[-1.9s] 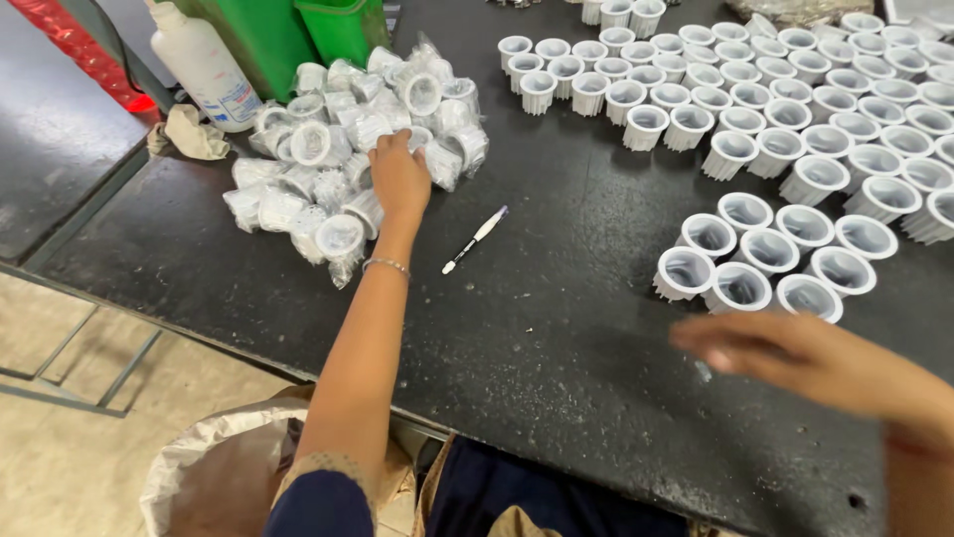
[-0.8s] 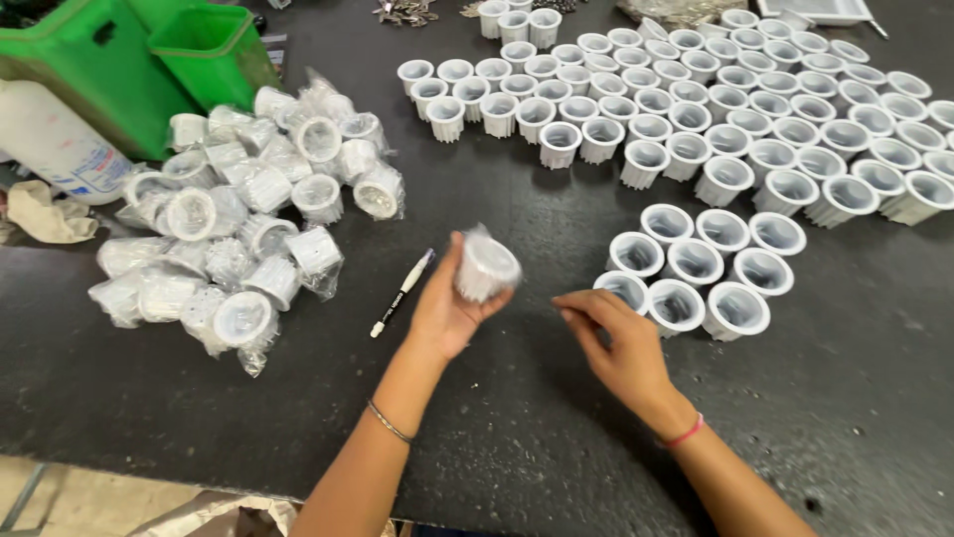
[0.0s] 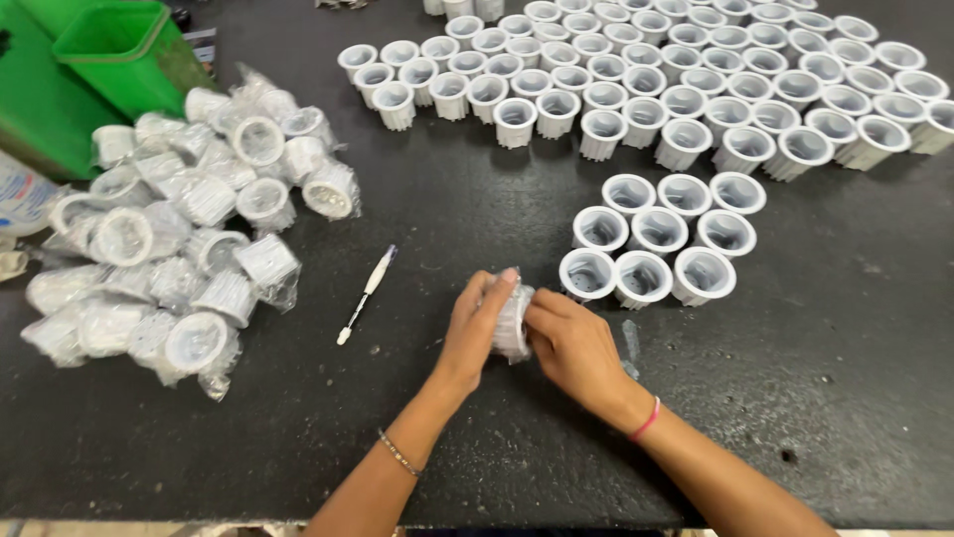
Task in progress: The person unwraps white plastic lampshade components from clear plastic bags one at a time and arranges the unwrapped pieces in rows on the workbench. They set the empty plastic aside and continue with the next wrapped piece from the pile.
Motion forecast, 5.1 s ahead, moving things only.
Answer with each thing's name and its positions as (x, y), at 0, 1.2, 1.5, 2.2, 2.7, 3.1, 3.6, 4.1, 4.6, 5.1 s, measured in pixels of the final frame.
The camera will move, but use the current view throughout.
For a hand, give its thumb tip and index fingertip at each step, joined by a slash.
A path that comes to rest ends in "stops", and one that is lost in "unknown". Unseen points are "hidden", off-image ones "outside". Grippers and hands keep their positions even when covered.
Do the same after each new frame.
white plastic lampshade cup: (510, 316) (483, 295) (488, 298) (485, 301) (476, 291) (466, 283) (472, 290) (494, 303) (534, 229) (581, 178)
clear plastic bag: (510, 319) (513, 310) (533, 291) (513, 296) (508, 293) (514, 278) (515, 292) (523, 316) (434, 256) (474, 265)
left hand: (498, 272)/(504, 298) (457, 247)/(466, 273) (460, 248)/(476, 268) (455, 249)/(465, 276) (450, 244)/(461, 275) (442, 244)/(448, 267) (450, 249)/(456, 269) (471, 265)/(477, 279) (357, 235)/(367, 240) (397, 232)/(400, 241)
right hand: (531, 328)/(521, 317) (548, 308)/(542, 289) (592, 257)/(601, 247) (557, 312)/(540, 291) (541, 340)/(568, 228) (559, 305)/(598, 221) (555, 328)/(527, 310) (518, 344)/(514, 300) (554, 237)/(556, 224) (528, 237)/(538, 197)

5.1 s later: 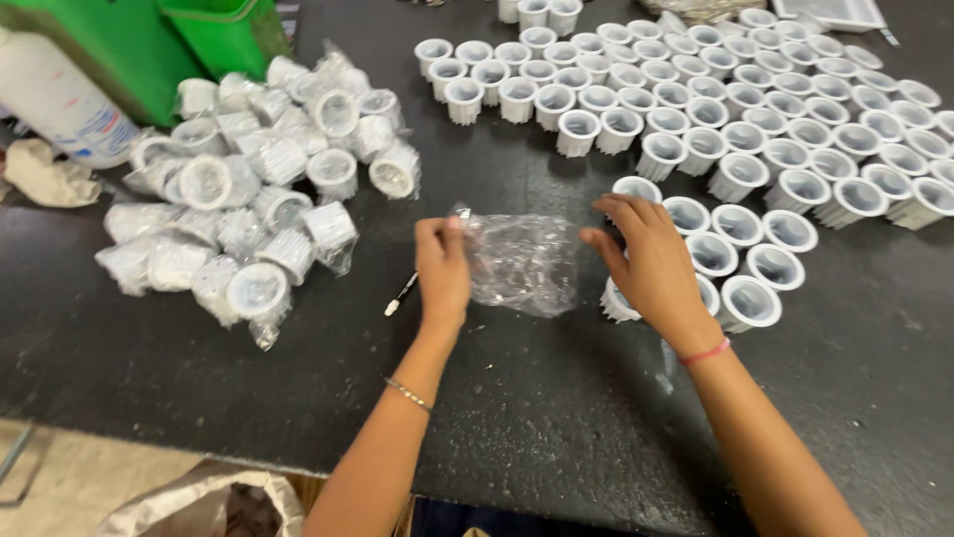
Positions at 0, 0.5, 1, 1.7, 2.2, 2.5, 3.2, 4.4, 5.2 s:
white plastic lampshade cup: (394, 170) (394, 170) (394, 170) (431, 187) (518, 254) (540, 274) (544, 278) (487, 274) (506, 291)
clear plastic bag: (519, 263) (574, 276) (556, 292) (564, 289) (621, 272) (617, 300) (623, 291) (596, 318) (608, 301)
clear plastic bag: (395, 172) (395, 172) (395, 172) (437, 185) (523, 253) (542, 274) (552, 283) (528, 261) (538, 276)
left hand: (452, 221)/(451, 230) (537, 277)/(544, 267) (439, 211)/(428, 187) (451, 199)/(408, 171) (532, 278)/(501, 217) (545, 298)/(540, 248) (544, 310)/(541, 260) (464, 235)/(486, 244) (478, 237)/(484, 254)
right hand: (583, 241)/(598, 205) (584, 280)/(572, 248) (580, 303)/(540, 275) (571, 292)/(559, 286) (571, 273)/(618, 280) (574, 291)/(587, 272) (584, 285)/(583, 276) (565, 316)/(562, 305) (568, 301)/(569, 292)

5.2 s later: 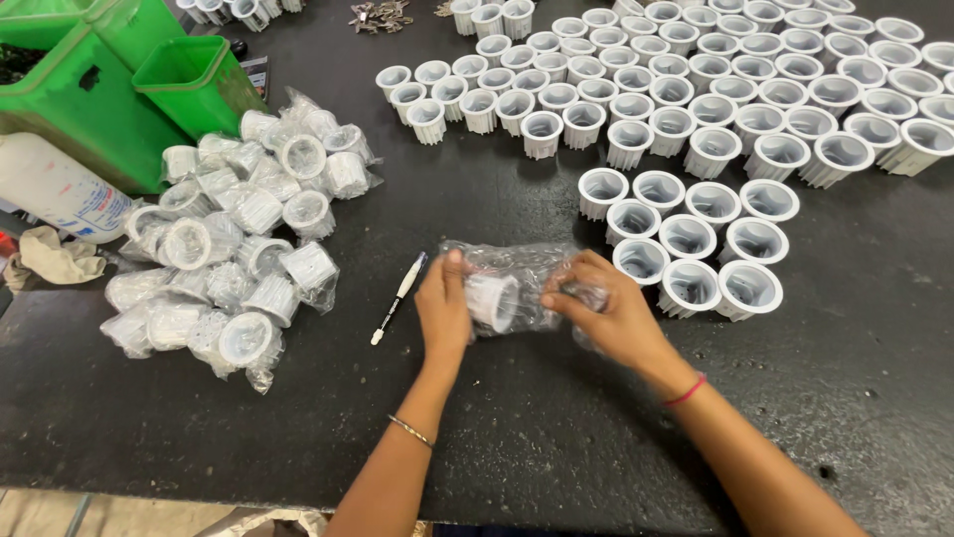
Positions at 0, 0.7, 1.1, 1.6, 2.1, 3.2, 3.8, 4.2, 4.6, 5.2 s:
white plastic lampshade cup: (490, 301) (523, 303) (572, 251) (580, 233) stops
white plastic lampshade cup: (309, 268) (309, 268) (309, 268) (309, 268) hidden (476, 262) (518, 304) (491, 281) (470, 273) (476, 284)
clear plastic bag: (514, 283) (490, 293) (472, 273) (515, 295) (534, 296) (557, 334) (559, 357) (568, 346) (561, 369) (587, 322)
clear plastic bag: (310, 274) (310, 274) (310, 274) (310, 274) hidden (471, 260) (516, 299) (501, 282) (480, 290) (508, 287)
left hand: (453, 253)/(465, 268) (450, 252)/(458, 269) (457, 252)/(432, 259) (508, 286)/(512, 263) (363, 264)/(332, 227) (439, 251)/(474, 249) (491, 267)/(521, 297) (463, 257)/(483, 277) (429, 259)/(455, 254) (440, 253)/(471, 269)
right hand: (546, 304)/(548, 294) (552, 300)/(557, 287) (589, 240)/(601, 233) (508, 342)/(515, 252) (539, 321)/(519, 288) (541, 302)/(535, 283) (529, 322)/(530, 297) (540, 313)/(543, 297) (522, 328)/(524, 321) (568, 272)/(575, 273)

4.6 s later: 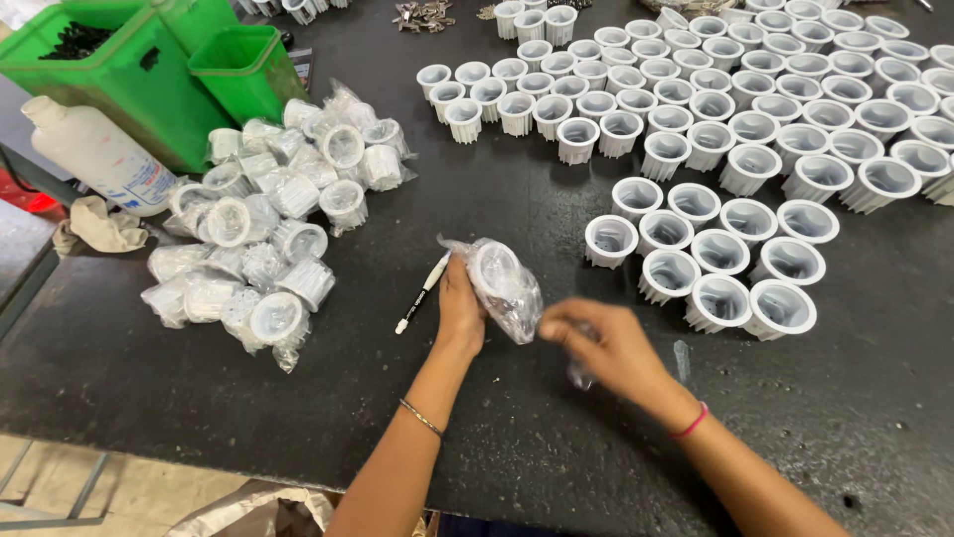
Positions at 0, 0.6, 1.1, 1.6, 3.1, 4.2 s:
white plastic lampshade cup: (495, 272) (501, 283) (492, 280) (507, 289) (547, 293) (845, 267)
clear plastic bag: (580, 373) (610, 329) (602, 367) (590, 370) hidden hidden
clear plastic bag: (502, 289) (532, 288) (527, 284) (518, 282) (570, 297) (532, 295)
left hand: (455, 255)/(480, 252) (467, 250)/(495, 268) (456, 247)/(479, 270) (474, 259)/(490, 267) (519, 274)/(527, 274) (493, 274)/(486, 253)
right hand: (545, 329)/(546, 323) (594, 278)/(601, 279) (572, 320)/(563, 302) (571, 331)/(546, 309) (553, 321)/(561, 304) (638, 291)/(657, 227)

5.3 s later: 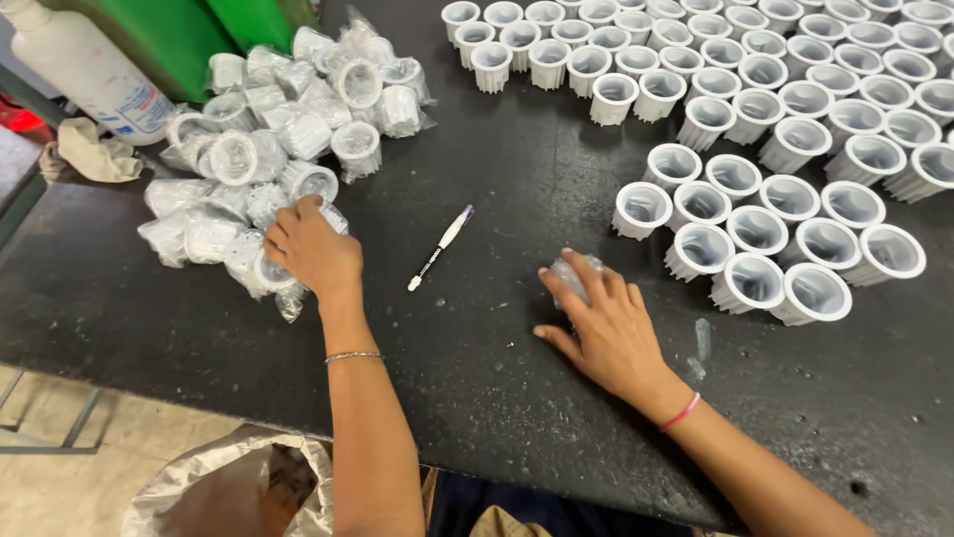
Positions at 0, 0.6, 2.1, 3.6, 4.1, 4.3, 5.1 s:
white plastic lampshade cup: (324, 222) (542, 246) (510, 234) (486, 228) (536, 263) (530, 258) (607, 247)
clear plastic bag: (572, 274) (604, 311) (641, 292) (595, 332) (624, 319) (630, 317) (640, 300)
clear plastic bag: (324, 222) (543, 245) (538, 259) (532, 253) (583, 258) (581, 255) (502, 215)
left hand: (338, 236)/(313, 195) (512, 219)/(532, 224) (477, 202)/(495, 211) (458, 205)/(482, 206) (517, 224)/(525, 244) (514, 221)/(521, 236) (442, 198)/(438, 200)
right hand: (540, 331)/(546, 275) (581, 283)/(597, 285) (611, 277)/(605, 259) (571, 308)/(564, 286) (605, 293)/(614, 227) (609, 288)/(597, 271) (626, 273)/(625, 264)

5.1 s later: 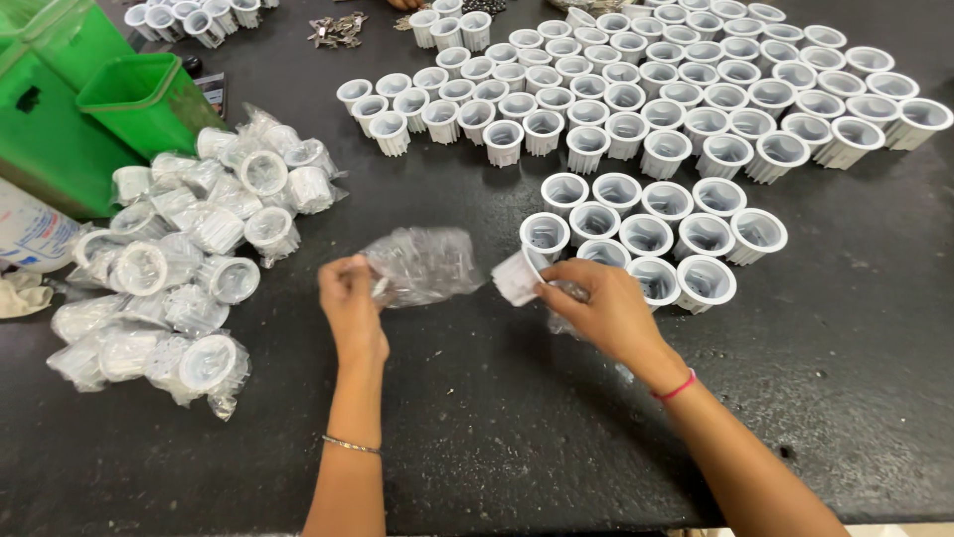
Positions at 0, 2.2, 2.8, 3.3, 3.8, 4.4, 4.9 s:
white plastic lampshade cup: (520, 276) (556, 279) stops
white lampshade cup in clear wrap: (212, 364) hidden hidden (298, 305) (432, 251) (466, 301) (479, 320)
clear plastic bag: (422, 265) outside hidden hidden hidden hidden hidden
right hand: (545, 295)/(544, 287) outside (733, 492)/(749, 496) outside (799, 480)/(756, 465) (494, 306)/(489, 287) (492, 321)/(489, 306)

